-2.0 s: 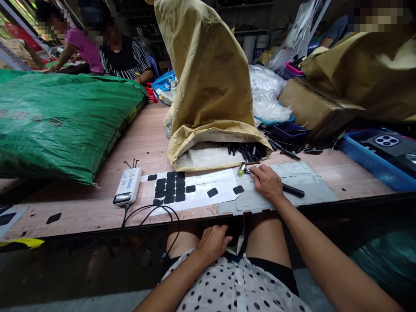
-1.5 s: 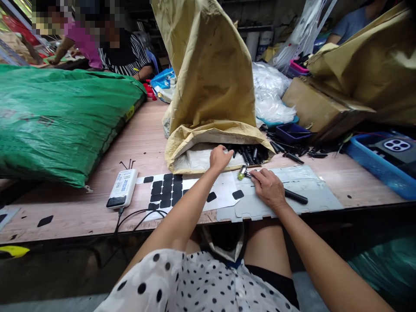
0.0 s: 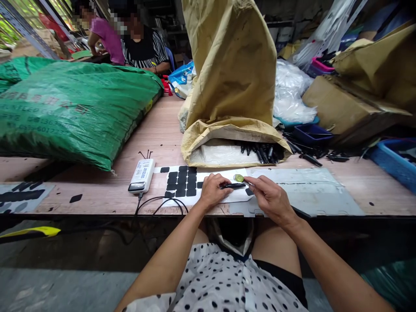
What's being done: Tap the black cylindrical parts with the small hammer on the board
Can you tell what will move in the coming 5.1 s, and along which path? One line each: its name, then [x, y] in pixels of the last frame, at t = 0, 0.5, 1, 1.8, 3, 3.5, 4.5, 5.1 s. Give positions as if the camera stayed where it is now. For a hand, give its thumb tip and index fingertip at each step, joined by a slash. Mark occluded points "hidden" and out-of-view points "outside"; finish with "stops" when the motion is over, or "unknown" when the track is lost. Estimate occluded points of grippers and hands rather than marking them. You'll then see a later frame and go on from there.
small hammer with yellow tip and black handle: [270, 197] [272, 200] [286, 186] [284, 185] [285, 186] [284, 185] [280, 188] [275, 201]
black cylindrical part: [233, 185] [233, 185] [234, 185] [246, 208] hidden hidden hidden hidden
black cylindrical part: hidden hidden hidden hidden hidden [250, 166] [232, 187] [232, 187]
left hand: [232, 189]/[231, 185] [233, 189]/[232, 184] [233, 189]/[231, 185] [243, 214]/[244, 210] [266, 157]/[260, 157] [249, 170]/[248, 166] [235, 191]/[233, 186] [236, 191]/[234, 186]
right hand: [253, 186]/[244, 177] [256, 190]/[246, 181] [266, 174]/[261, 167] [265, 175]/[262, 170] [264, 174]/[262, 171] [265, 175]/[262, 171] [263, 179]/[257, 171] [258, 191]/[248, 181]

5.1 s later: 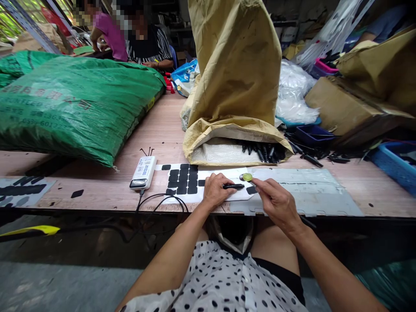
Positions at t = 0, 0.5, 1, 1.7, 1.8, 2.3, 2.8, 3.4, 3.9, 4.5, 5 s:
small hammer with yellow tip and black handle: [276, 200] [288, 186] [285, 186] [285, 185] [284, 184] [285, 185] [285, 184] [286, 185] [274, 198] [274, 199] [286, 186]
black cylindrical part: hidden hidden hidden hidden hidden hidden [241, 178] [234, 187] stops
left hand: [236, 190]/[235, 185] [236, 192]/[234, 186] [235, 193]/[234, 188] [237, 243]/[240, 238] [239, 244]/[242, 237] [245, 145]/[242, 148] [240, 180]/[236, 178] [236, 190]/[234, 186] [235, 188]/[235, 183] stops
right hand: [259, 190]/[249, 180] [268, 174]/[263, 167] [267, 174]/[263, 168] [267, 174]/[263, 168] [267, 174]/[264, 168] [267, 174]/[263, 168] [267, 174]/[263, 168] [268, 174]/[263, 167] [258, 188]/[249, 179] [259, 190]/[250, 182] [268, 175]/[263, 169]

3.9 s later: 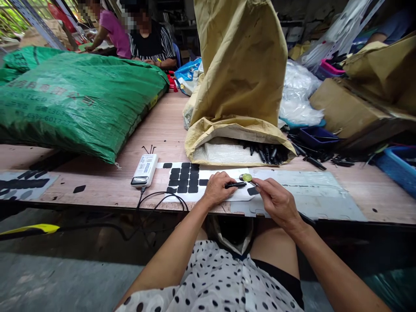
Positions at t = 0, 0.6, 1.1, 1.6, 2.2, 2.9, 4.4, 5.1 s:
small hammer with yellow tip and black handle: [276, 199] [276, 200] [288, 187] [288, 187] [289, 187] [287, 185] [276, 199] [290, 186]
left hand: [236, 188]/[236, 183] [236, 188]/[237, 183] [234, 189]/[235, 184] [235, 192]/[237, 188] [248, 241]/[250, 236] [245, 146]/[243, 147] [233, 188]/[236, 184] [232, 190]/[234, 185]
right hand: [260, 189]/[250, 179] [261, 191]/[251, 183] [270, 176]/[266, 170] [269, 176]/[266, 170] [269, 176]/[266, 171] [269, 176]/[266, 170] [257, 188]/[248, 179] [272, 174]/[268, 168]

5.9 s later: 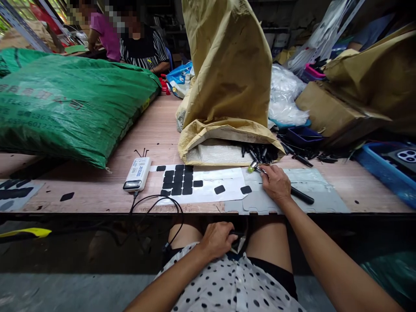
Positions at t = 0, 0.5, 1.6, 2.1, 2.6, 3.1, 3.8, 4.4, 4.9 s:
small hammer with yellow tip and black handle: [280, 183] [280, 184] [281, 184] [269, 195] [269, 200] [282, 185] [279, 185] stops
left hand: [235, 239]/[234, 235] [244, 161]/[244, 162] [232, 191]/[230, 186] [231, 189]/[231, 185] [232, 189]/[231, 185] [229, 190]/[229, 185] [230, 194]/[229, 190] [229, 236]/[227, 234] [253, 159]/[251, 163]
right hand: [263, 173]/[260, 168] [263, 174]/[260, 167] [263, 174]/[260, 168] [254, 184]/[246, 175] [252, 189]/[244, 180] [264, 173]/[261, 166] [263, 173]/[260, 168] [263, 174]/[260, 168] [261, 176]/[258, 173]

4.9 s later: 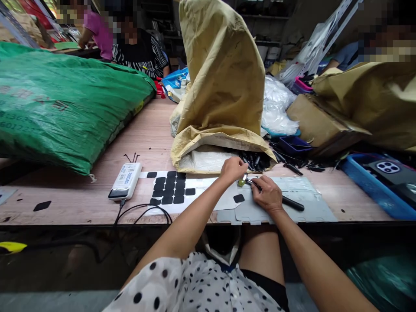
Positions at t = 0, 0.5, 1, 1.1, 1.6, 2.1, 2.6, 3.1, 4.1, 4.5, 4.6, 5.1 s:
small hammer with yellow tip and black handle: [270, 192] [270, 192] [271, 193] [271, 193] [257, 205] [259, 206] [272, 195] stops
black cylindrical part: hidden hidden hidden hidden hidden hidden hidden hidden hidden hidden [256, 161] [223, 193]
left hand: [246, 167]/[244, 171] [245, 159]/[242, 159] [223, 197]/[223, 192] [223, 197]/[222, 192] [223, 197]/[221, 193] [222, 197]/[220, 193] [222, 197]/[220, 193] [221, 197]/[220, 192] [259, 206]/[254, 204] [259, 164]/[255, 163] [254, 164]/[253, 163] [221, 196]/[222, 191]
right hand: [253, 184]/[251, 181] [254, 184]/[251, 181] [254, 185]/[251, 181] [254, 185]/[251, 181] [242, 192]/[235, 184] [240, 195]/[232, 187] [254, 182]/[250, 176] [256, 182]/[253, 176] stops

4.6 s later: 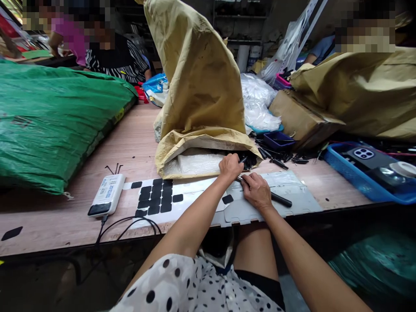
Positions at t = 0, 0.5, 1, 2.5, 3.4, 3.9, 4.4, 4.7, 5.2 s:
black cylindrical part: [242, 160] [211, 196] [213, 197] [212, 198] [226, 244] hidden hidden hidden hidden
left hand: [241, 163]/[240, 162] [210, 199]/[211, 194] [211, 202]/[212, 197] [209, 203]/[210, 197] [216, 248]/[224, 242] [229, 249]/[229, 246] [231, 152]/[226, 152] [228, 156]/[225, 156] [212, 201]/[213, 196]

